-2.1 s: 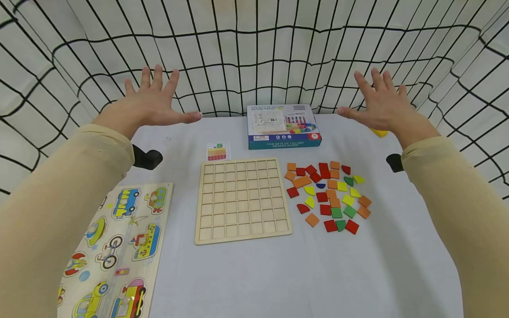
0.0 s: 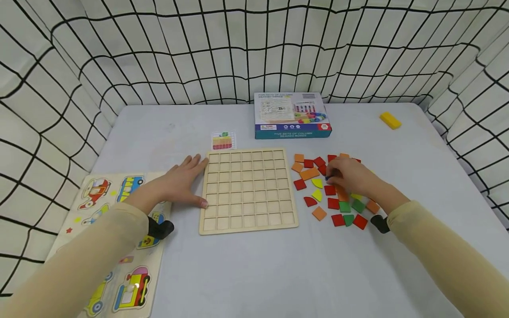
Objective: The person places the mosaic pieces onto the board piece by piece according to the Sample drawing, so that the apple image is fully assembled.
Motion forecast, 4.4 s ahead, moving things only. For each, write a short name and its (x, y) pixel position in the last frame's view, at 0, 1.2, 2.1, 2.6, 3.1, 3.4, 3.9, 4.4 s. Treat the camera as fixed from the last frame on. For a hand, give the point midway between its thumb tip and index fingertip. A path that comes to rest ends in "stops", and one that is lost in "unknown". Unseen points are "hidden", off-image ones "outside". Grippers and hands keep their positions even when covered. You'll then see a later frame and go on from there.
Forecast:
blue half-round mosaic piece: (328, 180) (256, 153) (233, 166) stops
right hand: (316, 180) (244, 156) (226, 168) (231, 169) (249, 156) (298, 145) (329, 169) (344, 175)

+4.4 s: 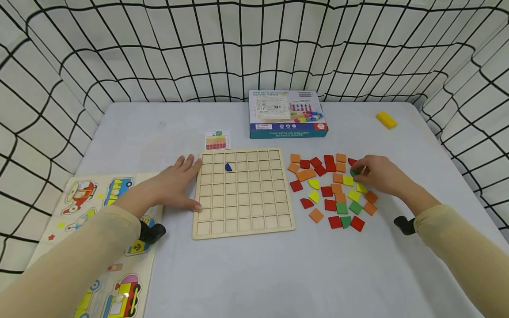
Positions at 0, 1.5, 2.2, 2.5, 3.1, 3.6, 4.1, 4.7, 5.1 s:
green quarter-circle mosaic piece: (355, 171) (240, 158) stops
green square mosaic piece: (342, 208) (342, 208) (342, 208) (342, 208) (342, 208) (342, 209) (333, 198) (276, 156) (256, 155)
right hand: (341, 176) (232, 155) (231, 157) (237, 153) (324, 194) (330, 211) (323, 197) (270, 154) (249, 151)

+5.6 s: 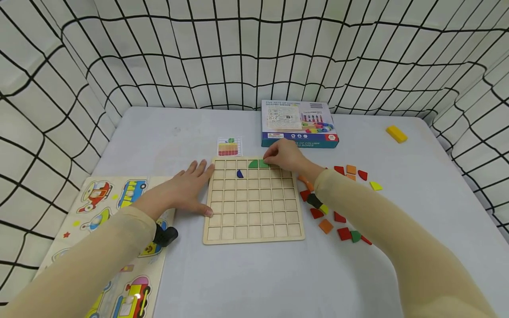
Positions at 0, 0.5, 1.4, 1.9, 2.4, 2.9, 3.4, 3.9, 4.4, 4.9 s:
green quarter-circle mosaic piece: (355, 236) (355, 236) (355, 236) (355, 236) (355, 236) (357, 234) (321, 200) (267, 172) stops
right hand: (254, 161) (266, 156) (351, 199) (355, 223) (353, 223) (341, 238) (308, 199) (260, 167) (256, 170) (258, 172)

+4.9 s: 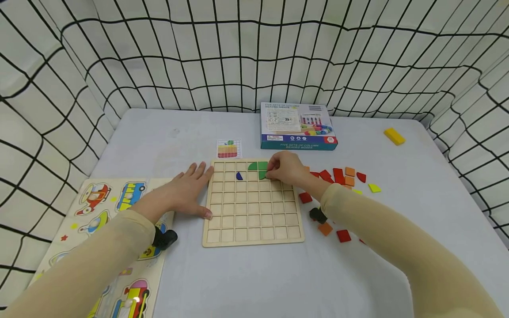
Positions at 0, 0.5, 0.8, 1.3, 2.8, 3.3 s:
green square mosaic piece: (364, 221) (364, 221) (364, 221) (364, 222) (253, 174) (251, 175)
right hand: (257, 174) (283, 173) (328, 196) (349, 223) (244, 171) (243, 176)

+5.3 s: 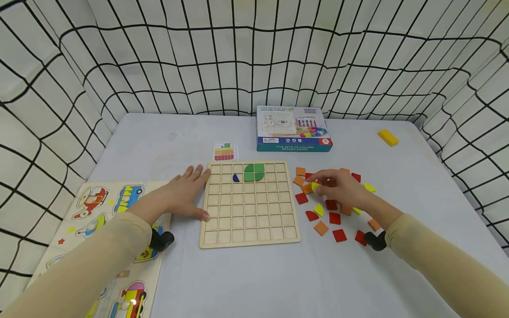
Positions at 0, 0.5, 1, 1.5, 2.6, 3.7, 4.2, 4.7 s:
yellow slant-edged mosaic piece: (316, 186) (276, 184) (232, 185) (214, 189) stops
yellow square mosaic piece: (352, 195) (352, 195) (352, 195) (352, 195) hidden (352, 194) (331, 185) (258, 185)
right hand: (300, 186) (268, 181) (224, 183) (204, 185) (255, 179) (339, 195) (321, 184) (250, 181)

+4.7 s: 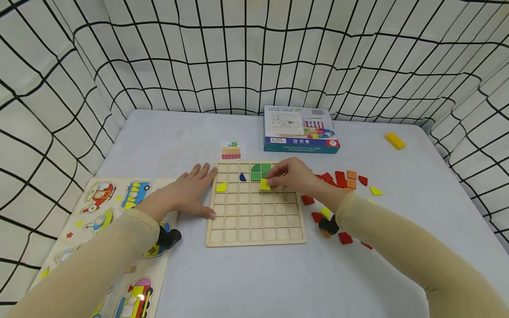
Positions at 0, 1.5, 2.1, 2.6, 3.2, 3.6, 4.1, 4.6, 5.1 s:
yellow square mosaic piece: (265, 185) (233, 187) stops
yellow curved mosaic piece: (326, 212) (326, 212) (326, 212) (327, 209) (324, 205) (273, 187) (246, 186) stops
right hand: (257, 181) (238, 177) (317, 202) (314, 209) (310, 204) (263, 185) (236, 185) stops

